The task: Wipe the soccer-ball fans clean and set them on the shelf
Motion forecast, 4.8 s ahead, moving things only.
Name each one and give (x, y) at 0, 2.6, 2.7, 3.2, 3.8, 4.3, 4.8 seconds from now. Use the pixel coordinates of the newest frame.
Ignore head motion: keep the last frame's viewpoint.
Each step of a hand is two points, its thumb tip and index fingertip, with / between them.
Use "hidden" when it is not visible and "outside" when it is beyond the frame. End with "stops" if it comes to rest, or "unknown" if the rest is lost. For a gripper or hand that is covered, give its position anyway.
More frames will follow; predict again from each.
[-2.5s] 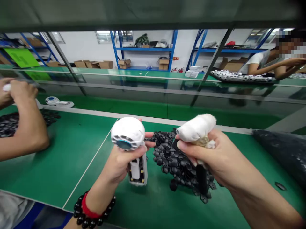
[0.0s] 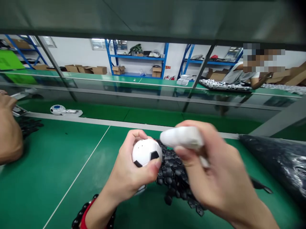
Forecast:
cloth-wrapped hammer with black handle: (185, 141) (231, 114) (238, 113) (252, 110) (228, 109) (224, 112) (285, 126)
white soccer-ball fan: (146, 158) (202, 106) stops
white soccer-ball fan: hidden (150, 104) (154, 111) (183, 115) (184, 117) (180, 117) (176, 115)
black pentagon patch: hidden hidden hidden (215, 119) (198, 119) (194, 125) (187, 117)
left hand: (160, 156)/(147, 139) (149, 102)/(155, 102) (159, 103)/(164, 103) (198, 133)/(195, 94) (202, 131)/(202, 101) (198, 129)/(198, 96) (193, 122)/(179, 102)
right hand: (179, 148)/(179, 137) (200, 117)/(205, 117) (200, 117)/(205, 117) (209, 118)/(212, 120) (191, 122)/(198, 110) (191, 120)/(186, 108) (223, 103)/(215, 106)

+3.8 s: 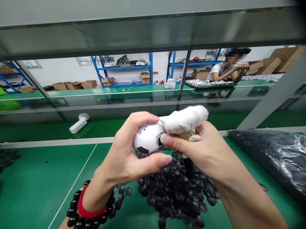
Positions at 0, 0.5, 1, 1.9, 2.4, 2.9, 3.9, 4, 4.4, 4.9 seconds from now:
cloth-wrapped hammer with black handle: (186, 126) (184, 129) (234, 143) (187, 127) (162, 165) (168, 156) (197, 110) (196, 111) (184, 115) (174, 118)
white soccer-ball fan: (149, 138) (146, 138) (146, 134) (140, 128) (144, 116) stops
white soccer-ball fan: (79, 123) (79, 123) (79, 123) (79, 123) (79, 123) (110, 106) (155, 121) (156, 122) (150, 124) (145, 128)
black pentagon patch: (161, 140) (158, 146) (155, 135) hidden hidden hidden hidden hidden hidden hidden
black pentagon patch: hidden hidden hidden hidden hidden hidden (175, 116) (174, 117) (165, 125) (161, 123)
left hand: (166, 153)/(161, 121) (164, 150)/(156, 117) (161, 140)/(146, 121) (152, 125)/(144, 113) (141, 115)/(139, 110) (98, 109)/(106, 109) (156, 134)/(152, 104) (155, 137)/(149, 101) (170, 137)/(156, 107) (158, 135)/(152, 114)
right hand: (154, 145)/(161, 129) (152, 143)/(152, 126) (177, 123)/(180, 121) (173, 137)/(176, 128) (171, 165)/(166, 168) unknown

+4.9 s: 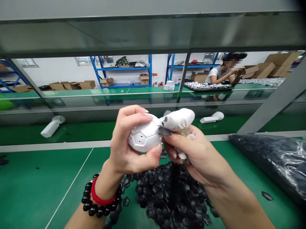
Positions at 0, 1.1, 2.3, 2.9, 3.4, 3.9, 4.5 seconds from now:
cloth-wrapped hammer with black handle: (179, 126) (163, 167) (180, 142) (159, 169) (153, 174) (178, 153) (208, 127)
white soccer-ball fan: (145, 133) (125, 129) (157, 157) (144, 131) (145, 131) (142, 132) (155, 133)
left hand: (161, 145)/(156, 122) (108, 108)/(122, 115) (163, 119)/(167, 123) (142, 116)/(148, 110) (148, 122)/(150, 111) (164, 135)/(151, 115) (175, 145)/(162, 121)
right hand: (155, 141)/(169, 141) (166, 175)/(165, 174) (174, 134)/(167, 132) (155, 160)/(152, 119) (153, 167)/(153, 116) unknown

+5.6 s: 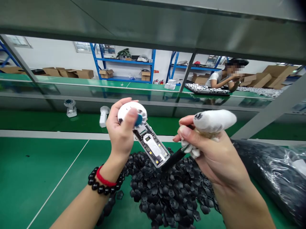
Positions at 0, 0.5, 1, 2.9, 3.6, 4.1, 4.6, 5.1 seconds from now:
cloth-wrapped hammer with black handle: (211, 127) (203, 129) (202, 128) (191, 128) (198, 116) (204, 111) (173, 129) (155, 146)
white soccer-ball fan: (142, 130) (140, 136) (159, 132) (156, 137) (169, 113) (185, 123) stops
white soccer-ball fan: (104, 116) (104, 116) (104, 116) (104, 116) (104, 116) (104, 116) (158, 114) (131, 119)
left hand: (137, 106)/(131, 102) (145, 105)/(139, 104) (172, 141)/(167, 114) (174, 140)/(158, 111) (171, 118)/(172, 108) (163, 109)/(160, 106) (147, 109)/(143, 108) (145, 122)/(127, 100)
right hand: (177, 126)/(180, 121) (169, 136)/(174, 128) (170, 137)/(175, 128) (180, 136)/(183, 125) (197, 121)/(191, 108) (210, 104)/(198, 119) (177, 135)/(173, 135) (155, 151)/(158, 148)

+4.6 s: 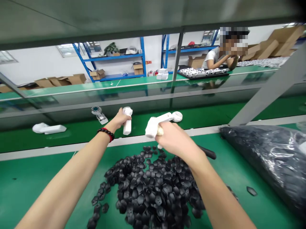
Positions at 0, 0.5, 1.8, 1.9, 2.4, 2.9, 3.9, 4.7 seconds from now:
cloth-wrapped hammer with black handle: (155, 129) (142, 148) (168, 143) (168, 148) (131, 204) outside (130, 141) (194, 105)
white soccer-ball fan: (127, 120) (99, 127) (125, 138) (125, 139) (117, 146) (87, 148) (109, 148) (124, 124)
black pentagon patch: hidden hidden (134, 137) (132, 139) (109, 145) (77, 154) (113, 153) (131, 119)
left hand: (131, 109)/(128, 108) (108, 133)/(84, 111) (129, 156)/(117, 123) (130, 158)/(119, 126) (123, 165)/(110, 129) (82, 170)/(83, 133) (118, 157)/(104, 135) (137, 125)/(124, 109)
right hand: (159, 136)/(157, 136) (142, 154)/(146, 150) (136, 135)/(136, 133) (133, 138)/(133, 134) (118, 162)/(97, 155) (77, 220)/(71, 152) (130, 152)/(129, 141) (169, 118)/(175, 104)

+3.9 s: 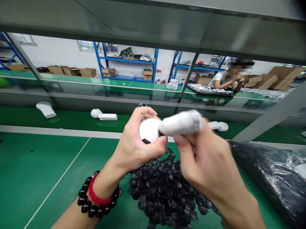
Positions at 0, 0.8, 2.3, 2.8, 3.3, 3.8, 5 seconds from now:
cloth-wrapped hammer with black handle: (182, 125) (230, 108) (161, 147) (183, 119) (204, 116) (208, 121) hidden
white soccer-ball fan: (151, 131) (156, 118) (159, 111) stops
white soccer-ball fan: (142, 105) hidden hidden (139, 98) (158, 120) (169, 126) (161, 129)
black pentagon patch: (162, 134) (164, 114) hidden hidden hidden hidden hidden
black pentagon patch: hidden hidden hidden hidden (185, 118) (183, 128) (172, 128)
left hand: (165, 137)/(155, 119) (171, 119)/(157, 105) unknown
right hand: (184, 132)/(179, 126) (206, 115)/(211, 106) (173, 153)/(166, 152) (182, 128)/(180, 128) (179, 125)/(184, 123) (176, 135)/(189, 130) unknown

